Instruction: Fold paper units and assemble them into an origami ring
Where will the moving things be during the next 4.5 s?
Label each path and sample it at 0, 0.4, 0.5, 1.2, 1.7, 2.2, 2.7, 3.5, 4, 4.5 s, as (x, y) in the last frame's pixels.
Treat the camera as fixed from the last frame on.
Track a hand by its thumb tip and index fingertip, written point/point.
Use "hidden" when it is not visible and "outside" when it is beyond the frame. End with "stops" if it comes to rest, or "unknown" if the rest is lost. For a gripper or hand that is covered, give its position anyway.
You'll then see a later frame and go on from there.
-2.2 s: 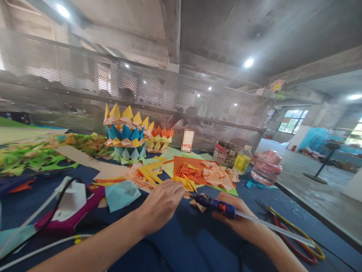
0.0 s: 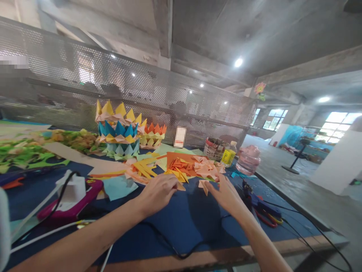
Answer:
folded peach paper unit: (204, 186) (203, 182) (201, 175) (184, 184) (180, 186) (179, 187) (178, 189) (180, 188) (181, 189) (179, 191)
left hand: (175, 187)/(176, 191) (175, 186)/(175, 191) (174, 186)/(175, 190) (170, 182)/(172, 186) (170, 183)/(172, 188) (169, 185)/(172, 188) (169, 186)/(173, 189) (174, 186)/(178, 184) (176, 188)/(176, 193) (174, 189)/(175, 193)
right hand: (207, 181)/(213, 175) (203, 183)/(205, 187) (200, 176)/(201, 182) (185, 182)/(187, 188) (184, 185)/(185, 190) (183, 186)/(183, 191) (183, 188)/(183, 192) (181, 190)/(182, 191) (180, 192)/(180, 194) (176, 194)/(180, 196)

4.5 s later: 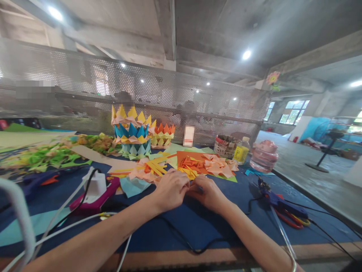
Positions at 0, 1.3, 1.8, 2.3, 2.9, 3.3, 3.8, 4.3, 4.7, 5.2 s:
chain of peach paper units on an orange strip: (151, 179) (151, 178) (152, 178) (151, 180) (151, 180) (152, 183) (152, 183) (151, 186) stops
folded peach paper unit: hidden hidden hidden hidden (213, 174) (213, 172) (206, 178) (205, 185) (208, 188) (208, 188)
left hand: (185, 187)/(187, 190) (184, 185)/(185, 189) (185, 185)/(186, 189) (186, 185)/(187, 189) (187, 187)/(190, 187) (190, 190)/(190, 189) (187, 187)/(192, 182) (188, 189)/(192, 193) (194, 192)/(193, 196) (194, 193)/(194, 197)
right hand: (188, 191)/(192, 193) (190, 190)/(192, 192) (189, 191)/(192, 192) (217, 166)/(213, 163) (219, 167)/(217, 168) (214, 170)/(214, 174) (206, 177)/(204, 178) (204, 181)/(203, 181) (210, 168)/(207, 173) (288, 207)/(274, 194)

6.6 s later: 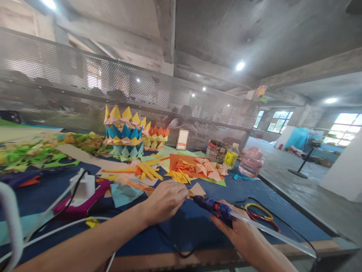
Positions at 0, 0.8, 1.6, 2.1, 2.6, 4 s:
blue hot glue gun: (215, 208) (216, 208) (241, 205) (276, 195) (271, 199) (271, 199)
folded peach paper unit: (197, 190) (197, 190) (197, 190) (197, 190) (197, 190) (186, 190)
left hand: (185, 196)/(183, 200) (185, 199)/(186, 201) (185, 196)/(184, 200) (187, 195)/(185, 199) (184, 193)/(182, 197) (178, 191)/(177, 193)
right hand: (212, 215)/(211, 211) (214, 214)/(214, 212) (243, 212)/(238, 205) (279, 202)/(275, 197) (234, 186)/(228, 177) (189, 189)/(189, 194)

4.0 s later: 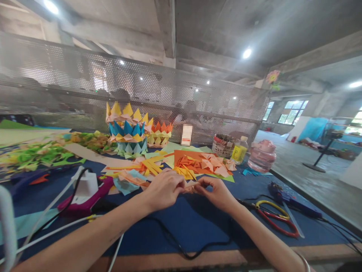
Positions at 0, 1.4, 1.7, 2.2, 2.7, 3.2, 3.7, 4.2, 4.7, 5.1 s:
left hand: (183, 188)/(182, 191) (184, 188)/(184, 191) (183, 188)/(184, 191) (183, 187)/(185, 192) (182, 186)/(184, 190) (181, 186)/(184, 189) (181, 186)/(183, 190) (184, 186)/(185, 190) (187, 191)/(189, 184) (185, 189)/(181, 194)
right hand: (195, 186)/(195, 191) (193, 188)/(194, 192) (193, 189)/(194, 193) (192, 189)/(194, 193) (191, 187)/(194, 191) (192, 187)/(195, 191) (191, 187)/(194, 189) (190, 191)/(191, 190) (190, 191)/(190, 195) (186, 193)/(191, 198)

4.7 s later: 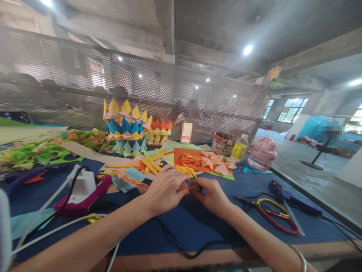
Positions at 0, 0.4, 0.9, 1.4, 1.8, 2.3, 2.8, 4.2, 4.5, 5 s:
chain of peach paper units on an orange strip: (142, 186) (146, 180) (146, 179) (146, 178) (146, 182) (145, 184) (143, 187) stops
folded peach paper unit: hidden hidden hidden hidden hidden hidden hidden (218, 171) (217, 171) (204, 169)
left hand: (187, 189)/(189, 183) (185, 188)/(181, 193) (185, 190)/(182, 195) (185, 189)/(182, 195) (184, 186)/(182, 191) (185, 187)/(187, 186) (186, 185)/(190, 188) (187, 187)/(191, 192) (188, 188)/(192, 193) (188, 184)/(187, 187)
right hand: (190, 190)/(190, 193) (187, 191)/(191, 196) (186, 193)/(190, 197) (188, 192)/(189, 195) (190, 190)/(188, 192) (190, 190)/(191, 194) (203, 184)/(196, 179) (220, 170)/(221, 168) (222, 171)/(221, 166) (205, 168)/(207, 164)

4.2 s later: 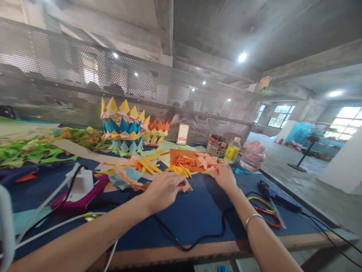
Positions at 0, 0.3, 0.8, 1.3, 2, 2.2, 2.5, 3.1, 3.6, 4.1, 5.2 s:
blue hot glue gun: (277, 196) (277, 196) (277, 196) (277, 196) (277, 196) (277, 196) (277, 196) (277, 196) (277, 196) (277, 196) (234, 178)
folded peach paper unit: (212, 171) (211, 171) (200, 169) (192, 179) (191, 179) (191, 180) (190, 182) (198, 180) (197, 184) (200, 186) (200, 186)
left hand: (183, 185)/(187, 190) (184, 186)/(188, 191) (185, 182)/(183, 186) (188, 180)/(188, 182) (188, 182)/(188, 177) (188, 182)/(185, 188) (188, 182)/(185, 189) (190, 193)/(193, 194) (188, 193)/(188, 196) (187, 192)/(186, 195) (184, 186)/(183, 190)
right hand: (214, 170)/(215, 169) (216, 171)/(215, 167) (200, 168)/(202, 164) (192, 179)/(193, 174) (191, 183)/(191, 174) (188, 185)/(189, 177) (187, 185)/(188, 188) (203, 182)/(199, 184) (201, 182)/(199, 184) (239, 179)/(232, 177) (228, 185)/(225, 179)

